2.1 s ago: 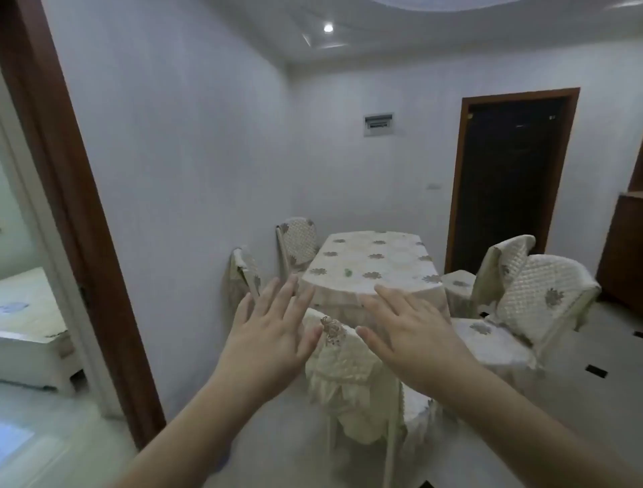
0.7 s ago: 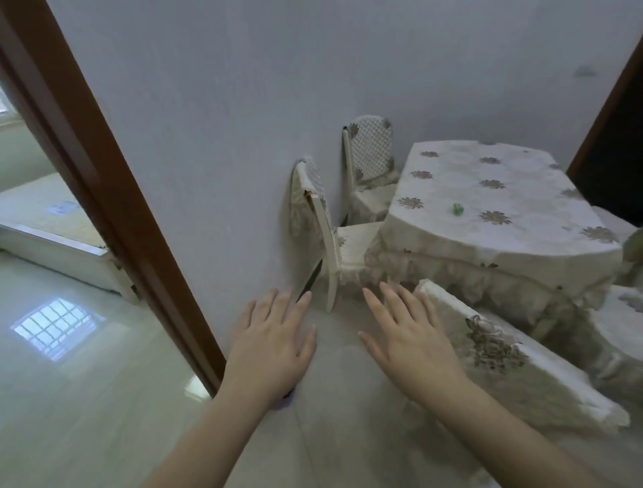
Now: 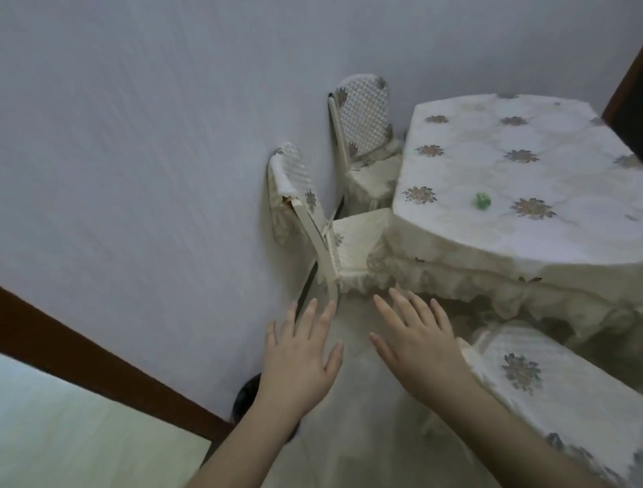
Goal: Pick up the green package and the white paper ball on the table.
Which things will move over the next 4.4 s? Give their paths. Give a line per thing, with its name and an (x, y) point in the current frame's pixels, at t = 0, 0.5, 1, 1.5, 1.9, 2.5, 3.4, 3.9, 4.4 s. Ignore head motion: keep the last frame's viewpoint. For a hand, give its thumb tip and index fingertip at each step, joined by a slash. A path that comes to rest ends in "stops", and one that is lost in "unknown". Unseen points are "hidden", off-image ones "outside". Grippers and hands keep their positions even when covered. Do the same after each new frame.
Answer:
crumpled green package: (482, 201) (482, 201) (482, 201) (482, 201) (482, 201) (482, 201) (521, 188) (545, 180) (532, 174)
white paper ball: (631, 217) (631, 217) (631, 217) (631, 217) (631, 217) (631, 217) hidden hidden (610, 202)
left hand: (338, 343)/(327, 303) (330, 245)/(328, 228) (399, 190)/(406, 173) (462, 170)/(470, 160) (484, 182)/(495, 172) (484, 203)/(495, 200) (545, 183)/(560, 179) (545, 177)/(555, 177) (536, 173)/(542, 174)
right hand: (375, 335)/(384, 306) (361, 239)/(374, 226) (423, 206)/(442, 202) (490, 186)/(510, 188) (507, 182)/(526, 187) (514, 185)/(534, 190) (618, 199)/(640, 193) (632, 218)/(633, 217) (616, 201)/(613, 193)

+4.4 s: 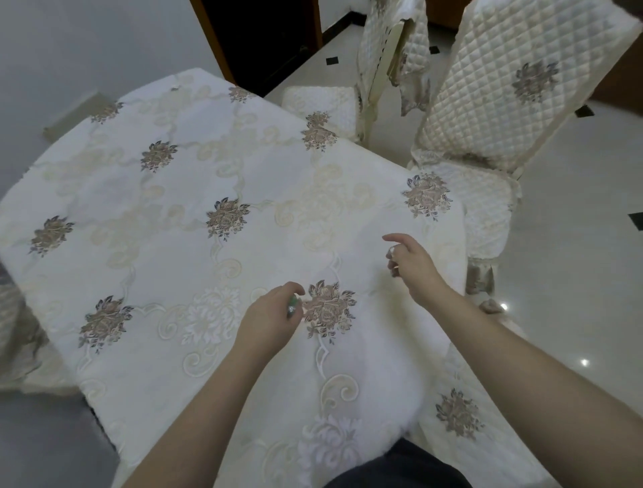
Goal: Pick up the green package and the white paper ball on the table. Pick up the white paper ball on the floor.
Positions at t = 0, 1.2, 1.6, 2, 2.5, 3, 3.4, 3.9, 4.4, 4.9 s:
crumpled green package: (292, 303) outside outside hidden hidden hidden hidden hidden hidden hidden
white paper ball: (392, 255) outside hidden hidden hidden hidden hidden hidden hidden hidden
left hand: (297, 300)/(302, 289) outside outside unknown
right hand: (398, 253)/(383, 241) outside unknown

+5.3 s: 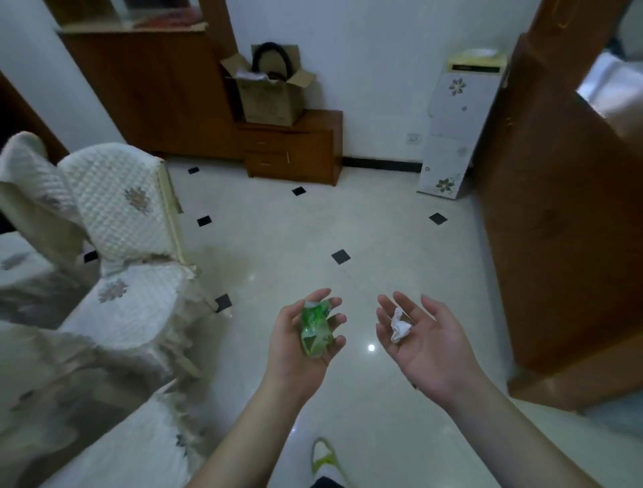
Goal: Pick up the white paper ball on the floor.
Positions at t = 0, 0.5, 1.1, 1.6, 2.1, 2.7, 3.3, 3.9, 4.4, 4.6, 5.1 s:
crumpled green package: (315, 328) (310, 209) (337, 143) (272, 127) (228, 107) (202, 77) (147, 81) (113, 74) (77, 73) (52, 80) outside
white paper ball: (400, 326) (364, 214) (375, 139) (298, 118) (254, 104) (231, 76) (170, 75) (133, 69) (96, 67) (70, 71) (13, 75)
left hand: (316, 302)/(335, 292) (311, 191)/(323, 189) (334, 129)/(344, 129) (268, 115)/(276, 114) (224, 96)/(231, 98) (196, 69)/(200, 69) (140, 75)/(145, 74) (106, 70)/(111, 67) (68, 69)/(73, 69) (43, 76)/(47, 74) outside
right hand: (416, 297)/(392, 298) (373, 194)/(357, 196) (381, 124)/(369, 126) (301, 105)/(291, 108) (254, 93)/(245, 96) (228, 69)/(221, 70) (165, 68)/(160, 74) (126, 62)/(120, 69) (88, 61)/(83, 67) (62, 65)/(57, 72) (3, 70)/outside

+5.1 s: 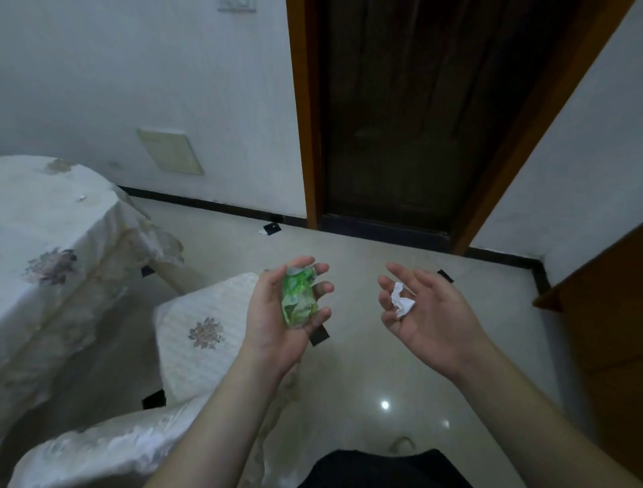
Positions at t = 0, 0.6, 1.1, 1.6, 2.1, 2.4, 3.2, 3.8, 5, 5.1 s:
crumpled green package: (298, 296) (343, 180) (283, 150) (236, 118) (223, 97) (198, 111) (196, 153) (226, 209) (210, 192) (203, 185)
white paper ball: (402, 300) (403, 165) (324, 137) (288, 109) (258, 93) (236, 106) hidden hidden hidden hidden
white paper ball: (262, 231) (262, 231) (262, 231) (262, 231) (262, 231) (262, 231) (262, 231) (262, 231) (232, 189) (223, 181)
left hand: (296, 266)/(319, 261) (336, 162)/(349, 159) (275, 138)/(285, 134) (229, 109)/(237, 105) (214, 89)/(221, 88) (189, 106)/(194, 102) (191, 148)/(194, 150) (221, 207)/(223, 205) (205, 188)/(206, 188) (198, 183)/(199, 181)
right hand: (405, 272)/(381, 268) (404, 146)/(388, 149) (319, 121)/(308, 129) (283, 99)/(276, 103) (249, 86)/(246, 90) (225, 101)/(223, 103) (224, 161)/(224, 163) (256, 219)/(256, 219) (230, 192)/(232, 195) (220, 184)/(220, 188)

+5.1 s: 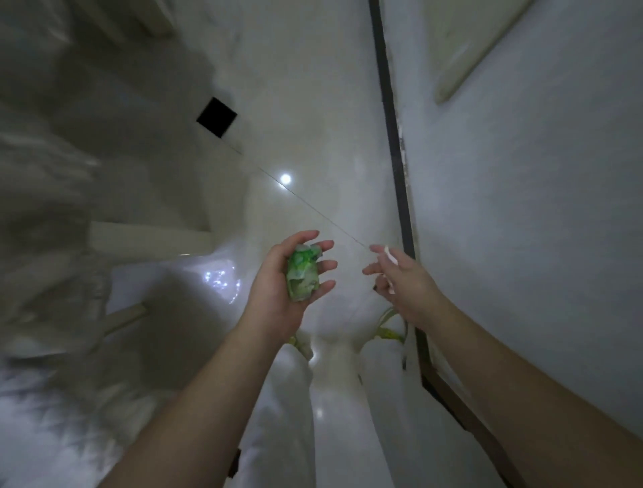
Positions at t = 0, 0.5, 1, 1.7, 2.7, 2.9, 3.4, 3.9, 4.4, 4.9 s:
white paper ball: hidden (424, 263) hidden hidden hidden hidden hidden hidden hidden outside
white paper ball: (391, 256) (428, 115) hidden hidden hidden hidden hidden hidden hidden hidden
right hand: (379, 252)/(368, 251) outside/(395, 165) unknown

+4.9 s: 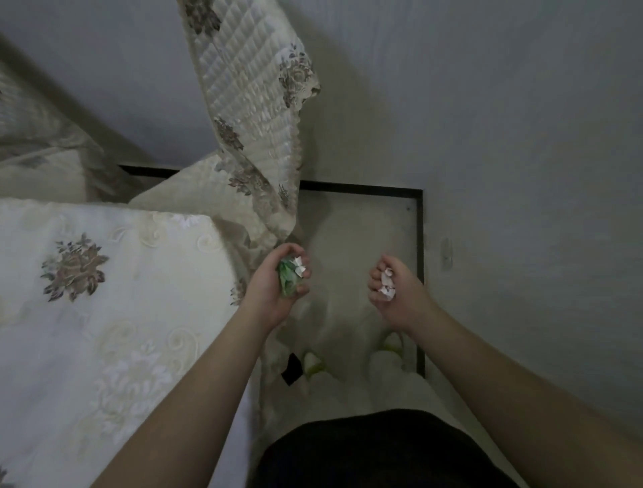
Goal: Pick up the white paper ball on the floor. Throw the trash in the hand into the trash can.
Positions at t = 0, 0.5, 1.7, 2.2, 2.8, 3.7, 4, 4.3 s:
crumpled green package: (287, 277) (307, 275) (304, 300) (310, 303) (334, 287) (228, 306) (159, 352) (119, 343)
white paper ball: (388, 291) (366, 271) hidden hidden hidden hidden hidden hidden
white paper ball: (387, 277) (366, 263) hidden hidden hidden hidden hidden hidden
white paper ball: (299, 267) (312, 268) (307, 297) (313, 299) (338, 280) (237, 291) (168, 331) (128, 316)
translucent plastic wrapper: hidden (339, 260) (339, 260) (324, 277) (350, 255) (272, 243) (182, 242) (123, 200)
left hand: (297, 247)/(300, 255) (304, 256)/(310, 258) (306, 289)/(308, 290) (312, 292)/(313, 293) (334, 271)/(337, 273) (228, 272)/(232, 279) (154, 315)/(159, 322) (103, 303)/(109, 309)
right hand: (378, 258)/(383, 271) (357, 248)/(365, 256) (316, 313)/(313, 290) (333, 299)/(327, 290) (353, 256)/(353, 274) (289, 219)/(289, 227) (207, 243)/(213, 227) (172, 225)/(155, 215)

